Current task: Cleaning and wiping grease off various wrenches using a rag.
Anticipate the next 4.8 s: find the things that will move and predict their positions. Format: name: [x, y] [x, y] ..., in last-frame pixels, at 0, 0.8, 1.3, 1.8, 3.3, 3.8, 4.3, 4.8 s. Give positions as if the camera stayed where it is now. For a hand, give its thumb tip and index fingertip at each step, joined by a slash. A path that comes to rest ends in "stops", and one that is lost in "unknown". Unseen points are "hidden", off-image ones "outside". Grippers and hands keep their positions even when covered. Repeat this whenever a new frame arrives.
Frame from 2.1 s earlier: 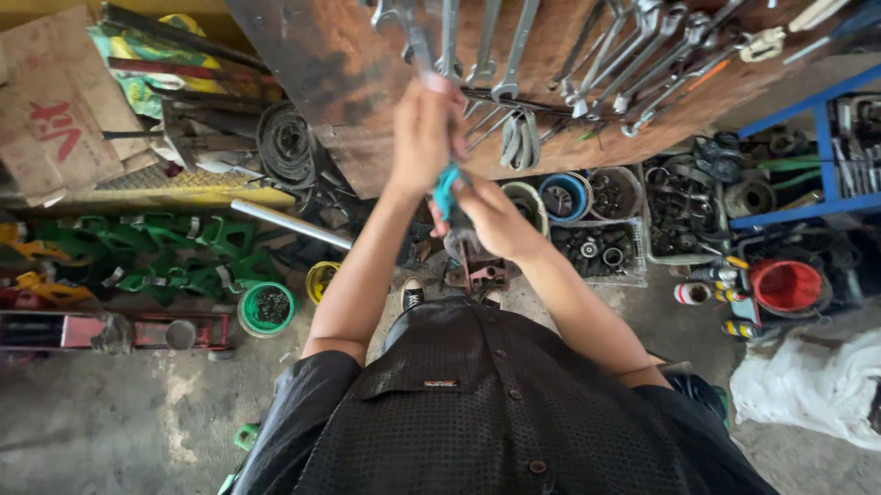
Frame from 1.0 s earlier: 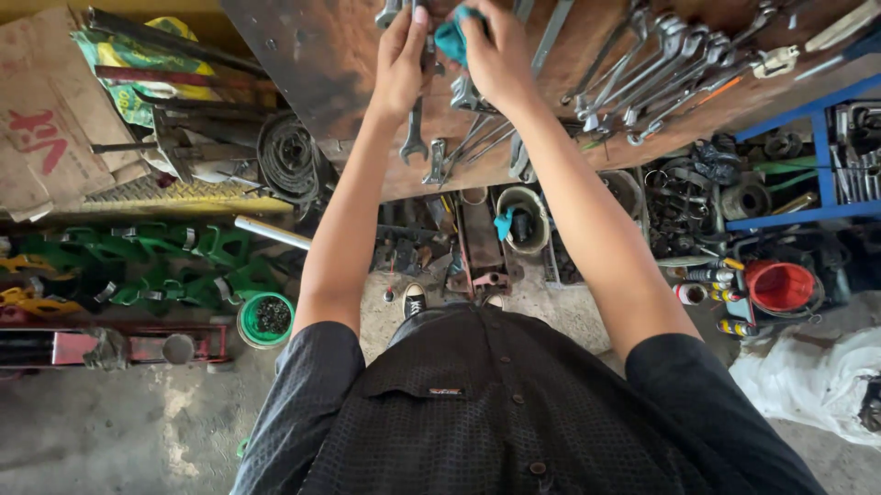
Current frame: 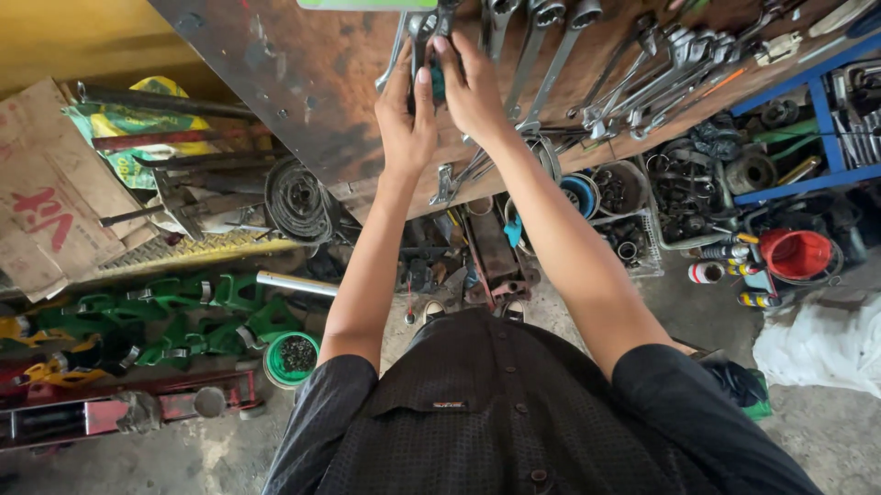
teal rag: [438, 83] [545, 176] [573, 197] [591, 209] [589, 228] [568, 250] [604, 189] [547, 223]
dark steel combination wrench: [417, 69] [455, 44] [520, 43] [481, 52] [475, 26] [445, 71] stops
large steel combination wrench: [445, 30] [547, 154] [572, 185] [591, 200] [589, 221] [566, 243] [538, 214] [554, 205]
left hand: [423, 71]/[420, 42] [440, 40]/[439, 56] [465, 39]/[443, 4] [445, 37]/[421, 14] [470, 49]/[424, 36] [513, 159]/[516, 156] [531, 255]/[534, 271] [553, 268]/[550, 266]
right hand: [439, 45]/[438, 47] [554, 143]/[540, 155] [583, 166]/[571, 175] [603, 179]/[588, 189] [604, 205]/[588, 211] [575, 228]/[563, 230] [615, 196]/[621, 173] [557, 214]/[532, 193]

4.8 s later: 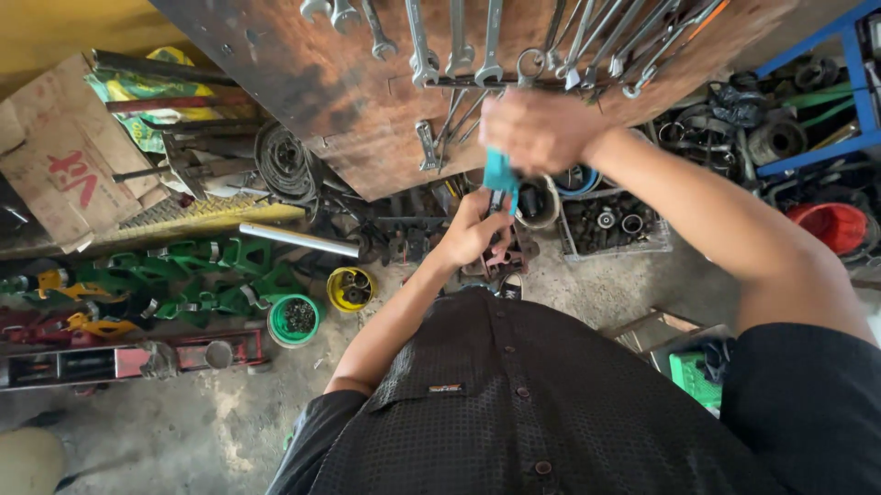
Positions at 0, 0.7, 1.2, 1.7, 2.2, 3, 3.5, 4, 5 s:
teal rag: [500, 172] [467, 149] [423, 172] [408, 161] [413, 188] [398, 182] [431, 118] [414, 179] [469, 35]
large steel combination wrench: [509, 154] [481, 158] [442, 150] [433, 169] [445, 155] [423, 151] [438, 174] [429, 168] [481, 129]
left hand: [509, 219]/[505, 217] [494, 207]/[490, 204] [465, 209]/[460, 206] [452, 215]/[444, 214] [453, 221]/[447, 232] [439, 219]/[436, 218] [451, 232]/[440, 235] [411, 184]/[446, 201] [458, 191]/[470, 214]
right hand: [511, 163]/[483, 140] [467, 131]/[453, 118] [435, 155]/[413, 153] [435, 166]/[413, 155] [448, 178]/[416, 191] [432, 200]/[410, 198] [440, 108]/[426, 106] [434, 187]/[406, 174] [510, 20]/[491, 37]

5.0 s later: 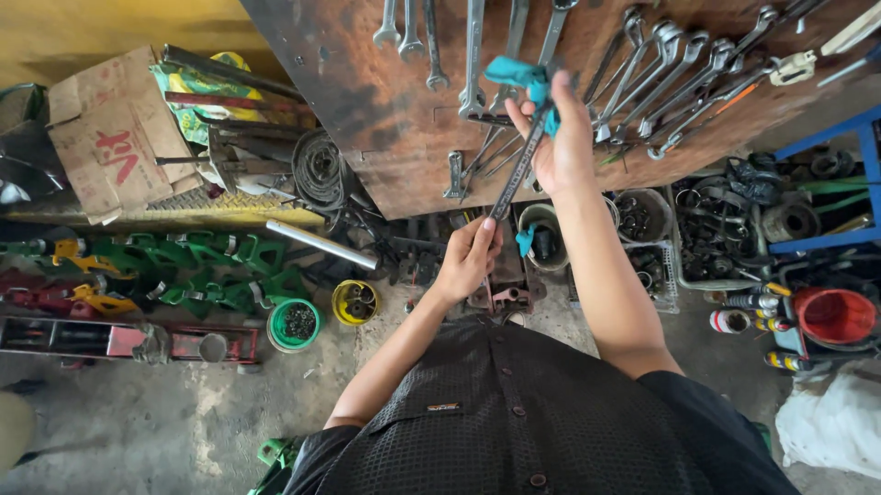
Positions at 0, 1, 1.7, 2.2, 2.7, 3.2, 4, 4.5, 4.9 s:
teal rag: [523, 83] [571, 141] [574, 90] [490, 178] [470, 182] [493, 162] [465, 206] [520, 161] [507, 195]
large steel combination wrench: [520, 168] [537, 181] [521, 173] [522, 176] [511, 177] [520, 169] [500, 170] [497, 198] [476, 192]
left hand: [489, 222]/[496, 246] [485, 220]/[485, 249] [480, 229]/[499, 250] [476, 227]/[494, 253] [465, 224]/[485, 253] [474, 225]/[496, 250] [471, 228]/[486, 252] [460, 218]/[479, 244] [447, 165]/[482, 208]
right hand: [564, 76]/[543, 88] [605, 83]/[583, 116] [580, 105]/[592, 58] [504, 198]/[491, 189] [479, 217]/[471, 205] [513, 229]/[497, 179] [483, 229]/[462, 209] [525, 160]/[520, 158] [495, 202]/[495, 186]

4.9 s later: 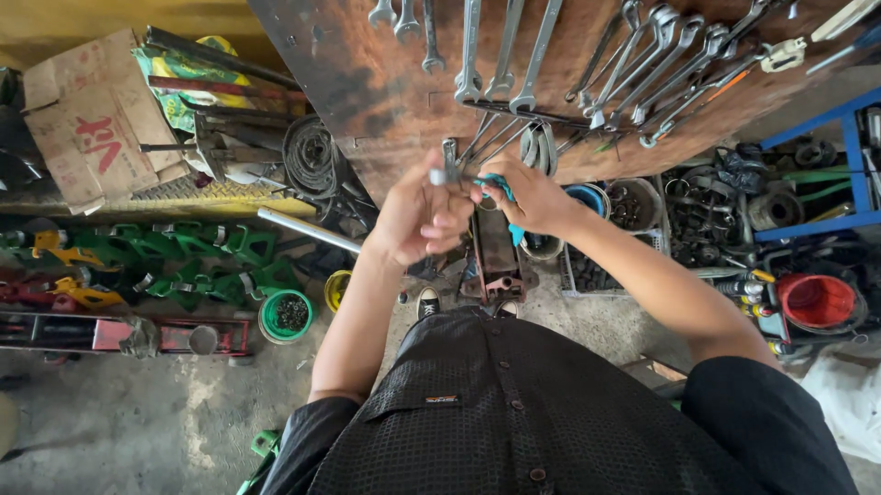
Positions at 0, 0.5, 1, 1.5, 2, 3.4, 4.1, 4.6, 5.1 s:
teal rag: [497, 186] [502, 135] [507, 127] [593, 70] [626, 85] [577, 118] [531, 113] [503, 186] [480, 214]
large steel combination wrench: [465, 183] [521, 124] [517, 132] [543, 156] [546, 171] [540, 180] [542, 138] [520, 148] [481, 145]
left hand: [436, 156]/[472, 199] [478, 190]/[513, 209] [489, 207]/[500, 230] [506, 224]/[516, 245] [501, 240]/[510, 264] [494, 256]/[498, 276] [503, 216]/[512, 237] [442, 109]/[489, 134] [492, 54]/[497, 70]
right hand: [484, 193]/[484, 177] [510, 133]/[502, 122] [508, 129]/[512, 117] [592, 73]/[607, 50] [612, 109]/[638, 73] [584, 69]/[586, 107] [583, 94]/[532, 108] [507, 165]/[499, 189] [464, 206]/[481, 214]

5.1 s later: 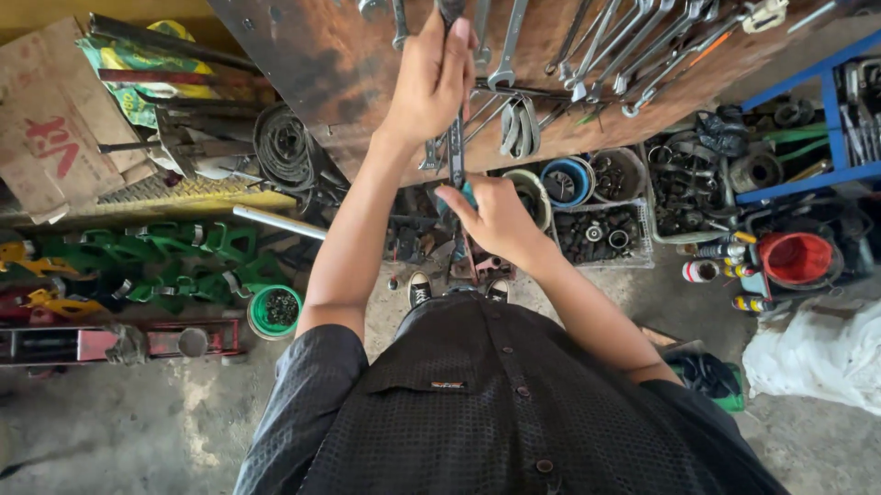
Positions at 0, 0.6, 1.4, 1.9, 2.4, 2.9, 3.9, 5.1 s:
teal rag: [461, 197] [462, 177] [470, 206] [455, 212] [458, 228] [571, 31] hidden [438, 105]
large steel combination wrench: [456, 124] [442, 125] [420, 127] [464, 168] [474, 189] [513, 129] [459, 157] [446, 86]
left hand: [459, 24]/[466, 42] [420, 33]/[439, 53] [402, 38]/[425, 60] [475, 88]/[487, 109] [499, 116]/[518, 124] [494, 170]/[513, 194] [451, 179]/[456, 197] [450, 138]/[452, 139]
right hand: [444, 190]/[462, 196] [476, 193]/[461, 167] [483, 226]/[465, 213] [474, 216]/[461, 209] [445, 258]/[453, 233] [560, 10]/[555, 20] [451, 157]/[439, 149] [439, 110]/[432, 101]

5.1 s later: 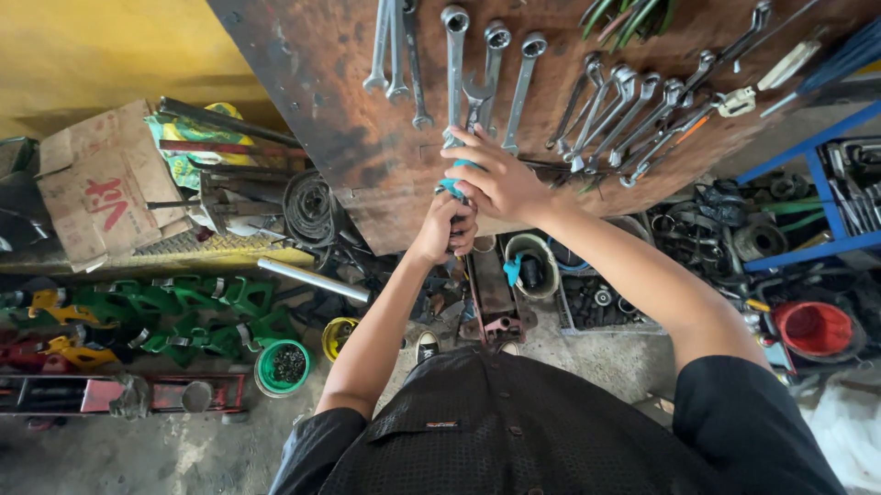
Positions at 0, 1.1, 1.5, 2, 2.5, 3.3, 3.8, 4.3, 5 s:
teal rag: [457, 180] [462, 173] [445, 203] [462, 171] [481, 136] [486, 139] [464, 219] [475, 240] [504, 190]
large steel combination wrench: [464, 165] [472, 185] [468, 187] [469, 193] [479, 200] [481, 208] [472, 223] [447, 232] [501, 164]
left hand: [466, 208]/[468, 209] [476, 232]/[476, 226] [472, 238]/[469, 234] [470, 248]/[473, 248] [478, 254]/[478, 242] [477, 266]/[484, 248] [472, 260]/[472, 250] [434, 229]/[443, 221] [485, 223]/[506, 227]
right hand: [458, 184]/[452, 177] [473, 168]/[459, 159] [459, 192]/[436, 187] [450, 222]/[445, 216] [481, 139]/[484, 137] [495, 144]/[490, 149] [465, 235]/[461, 224] [461, 237]/[466, 237] [492, 180]/[489, 184]

